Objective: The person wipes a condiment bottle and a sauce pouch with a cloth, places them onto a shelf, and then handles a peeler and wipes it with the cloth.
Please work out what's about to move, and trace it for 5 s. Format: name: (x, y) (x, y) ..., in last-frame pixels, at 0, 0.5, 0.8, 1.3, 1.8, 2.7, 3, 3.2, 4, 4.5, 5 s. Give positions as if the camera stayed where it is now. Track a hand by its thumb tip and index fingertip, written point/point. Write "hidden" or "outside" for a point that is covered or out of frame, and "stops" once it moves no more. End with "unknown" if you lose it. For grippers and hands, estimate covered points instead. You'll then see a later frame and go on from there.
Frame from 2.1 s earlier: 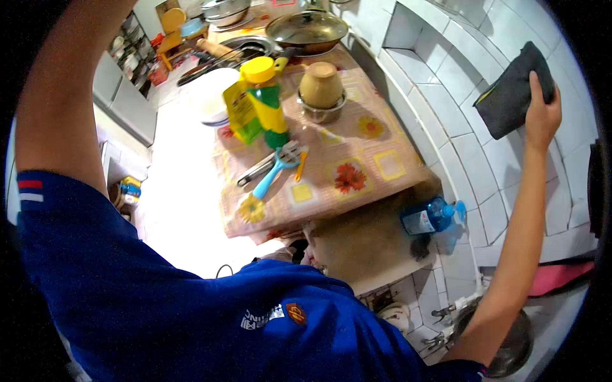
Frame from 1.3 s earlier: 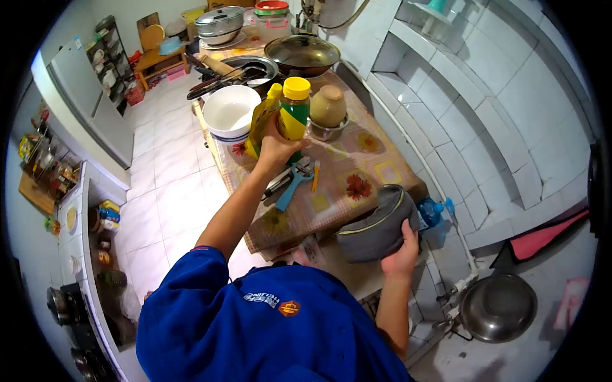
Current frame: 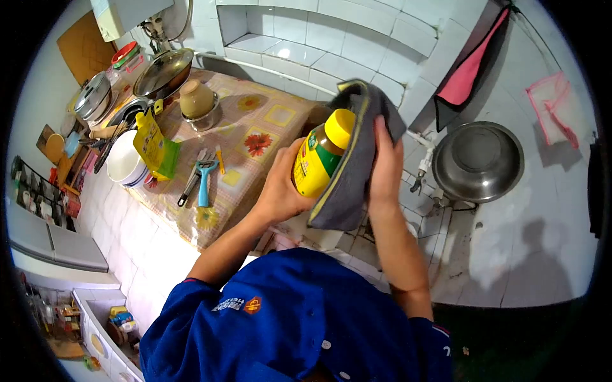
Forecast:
gray and yellow cloth: (359, 158) (393, 143) (378, 154) (394, 175) (398, 184) (380, 178) (383, 189) (390, 190) (367, 186) (366, 181) (364, 180)
green and yellow condiment bottle: (320, 158) (346, 150) (335, 153) (323, 155) (331, 159) (333, 158) (335, 168) (341, 174) (338, 163) (327, 175) (339, 155)
left hand: (317, 189)/(303, 139) (352, 194)/(333, 136) (336, 196)/(322, 141) (323, 194)/(307, 143) (331, 197)/(317, 147) (329, 197)/(328, 157) (329, 191)/(322, 147) (328, 201)/(331, 153) (329, 195)/(333, 151) (303, 220)/(334, 189) (329, 185)/(322, 147)
right hand: (379, 119)/(369, 114) (366, 161)/(380, 132) (366, 168)/(364, 147) (415, 170)/(400, 163) (391, 197)/(387, 182) (367, 167)/(373, 154) (371, 181)/(373, 170) (361, 189)/(374, 166) (345, 175)/(358, 151) (368, 153)/(355, 135) (345, 167)/(351, 153)

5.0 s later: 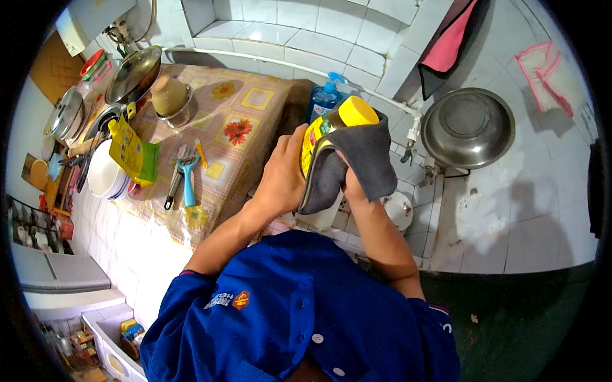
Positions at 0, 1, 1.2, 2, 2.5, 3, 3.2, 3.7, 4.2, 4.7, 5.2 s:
gray and yellow cloth: (356, 158) (386, 141) (370, 158) (380, 159) (402, 147) (382, 158) (383, 153) (366, 161) (353, 172) (354, 171) (357, 178)
green and yellow condiment bottle: (325, 134) (347, 128) (355, 125) (356, 119) (362, 114) (352, 112) (341, 113) (317, 112) (316, 110) (294, 107) (308, 115)
left hand: (318, 167)/(307, 128) (325, 169)/(320, 134) (330, 167)/(320, 126) (338, 184)/(329, 114) (345, 175)/(331, 101) (346, 156)/(311, 98) (339, 129)/(330, 102) (296, 108)/(320, 102) (324, 131)/(316, 96) (310, 103)/(293, 84) (316, 125)/(312, 104)
right hand: (334, 147)/(339, 131) (374, 123)/(364, 115) (357, 131)/(360, 121) (344, 149)/(344, 141) (373, 123)/(363, 116) (349, 144)/(350, 135) (356, 136)/(352, 129) (334, 161)/(335, 151) (312, 188)/(318, 154) (319, 171)/(323, 139) (317, 184)/(332, 166)

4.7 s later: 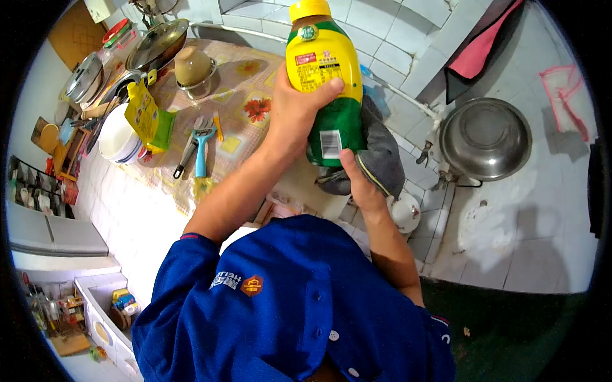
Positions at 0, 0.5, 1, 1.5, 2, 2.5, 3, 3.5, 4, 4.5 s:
gray and yellow cloth: (376, 158) (378, 164) (376, 164) (335, 181) (390, 156) (394, 150) (377, 144) (370, 159) (407, 151) (395, 142)
green and yellow condiment bottle: (324, 84) (337, 94) (336, 115) (336, 93) (340, 92) (349, 117) (349, 104) (353, 78) (369, 75) outside
left hand: (341, 81)/(325, 62) (345, 105)/(341, 85) (348, 128)/(342, 86) (360, 123)/(313, 62) (367, 121)/(317, 58) (361, 119)/(340, 85) (345, 127)/(337, 82) (343, 95)/(326, 48) (394, 118)/(348, 57) outside
right hand: (341, 152)/(348, 122) (338, 165)/(354, 149) (327, 174)/(345, 123) (364, 147)/(340, 135) (371, 163)/(376, 142) (359, 140)/(385, 117) (322, 169)/(351, 121) (354, 140)/(356, 118) (372, 134)/(404, 113) (372, 140)/(395, 119)

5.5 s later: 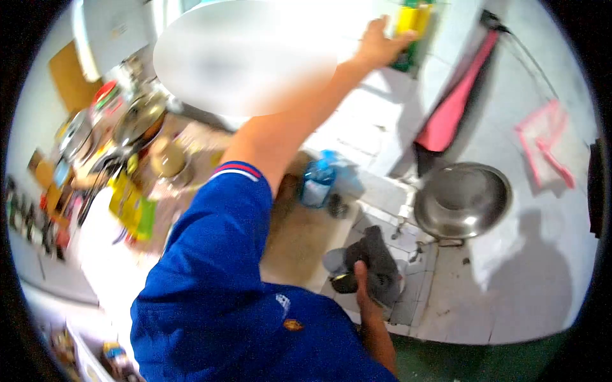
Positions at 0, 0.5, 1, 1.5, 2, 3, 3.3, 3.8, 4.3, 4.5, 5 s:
gray and yellow cloth: (371, 263) (302, 254) (265, 258) (279, 256) (324, 254) (338, 269) (334, 271) (347, 252) (306, 265) (305, 265) (283, 249)
green and yellow condiment bottle: (411, 27) (392, 66) stops
yellow spouted sauce pouch: (132, 208) (132, 208) (128, 212) (137, 195) (277, 269) (286, 273) (292, 266) (303, 249) (287, 223) (276, 220) (292, 200)
left hand: (415, 39)/(381, 18) (252, 197)/(249, 186) (119, 204)/(112, 201) (125, 193)/(122, 188) (267, 255)/(266, 251) (283, 261)/(283, 255) (283, 257)/(283, 251) (292, 290)/(307, 250) (274, 240)/(299, 233) (263, 235)/(292, 231) (270, 260)/(287, 241)
right hand: (358, 264)/(369, 247) (301, 248)/(306, 230) (261, 254)/(261, 235) (284, 253)/(288, 231) (309, 271)/(317, 230) (312, 256)/(320, 239) (326, 257)/(325, 238) (333, 226)/(318, 213) (266, 286)/(283, 250) (272, 293)/(282, 259) (263, 288)/(271, 251)

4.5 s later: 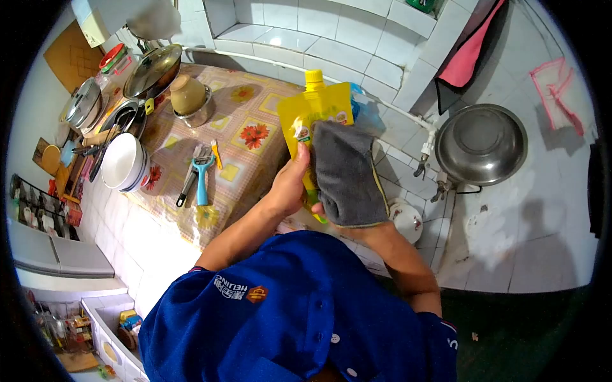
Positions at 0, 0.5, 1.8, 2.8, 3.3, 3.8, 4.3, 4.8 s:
gray and yellow cloth: (346, 174) (325, 153) (328, 172) (387, 170) (395, 182) (331, 182) (381, 153) (369, 126)
yellow spouted sauce pouch: (311, 134) (328, 111) (300, 115) (325, 139) (351, 113) (303, 124) (315, 133) (312, 137)
left hand: (301, 142)/(329, 144) (311, 166)/(324, 153) (280, 120)/(306, 112) (275, 115)/(317, 109) (318, 157)/(301, 103) (285, 136)/(314, 128) (296, 149)/(318, 130) (303, 165)/(323, 132)
right hand: (311, 207)/(321, 170) (303, 197)/(312, 156) (343, 172)/(352, 142) (369, 169)/(368, 154) (364, 172)/(365, 159) (312, 199)/(306, 188) (353, 174)/(351, 158) (351, 131)/(351, 120)

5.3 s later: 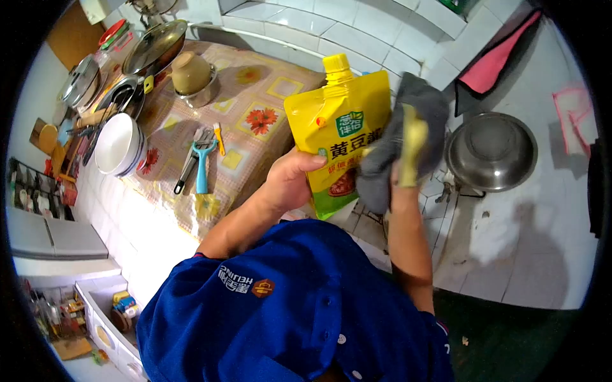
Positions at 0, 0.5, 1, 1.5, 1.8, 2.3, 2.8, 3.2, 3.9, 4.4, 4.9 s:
gray and yellow cloth: (404, 141) (424, 192) (378, 138) (394, 136) (343, 172) (338, 165) (345, 183) (368, 182) (403, 191) (404, 184) (342, 203)
yellow spouted sauce pouch: (339, 138) (343, 150) (316, 139) (331, 148) (321, 121) (314, 103) (320, 116) (313, 120) (325, 140) (331, 146) (317, 125)
left hand: (317, 159)/(345, 129) (302, 165)/(346, 137) (300, 154)/(333, 128) (306, 150)/(334, 134) (289, 144)/(331, 138) (292, 149)/(323, 138) (276, 125)/(315, 114) (256, 119)/(294, 98) (256, 111)/(306, 95) (306, 163)/(334, 140) (309, 157)/(326, 139)
right hand: (374, 139)/(391, 109) (396, 203)/(431, 165) (353, 150)/(370, 116) (381, 134)/(392, 112) (317, 181)/(335, 140) (326, 181)/(341, 151) (331, 188)/(338, 163) (332, 201)/(351, 170) (373, 177)/(383, 163) (379, 165)/(389, 153) (340, 208)/(354, 169)

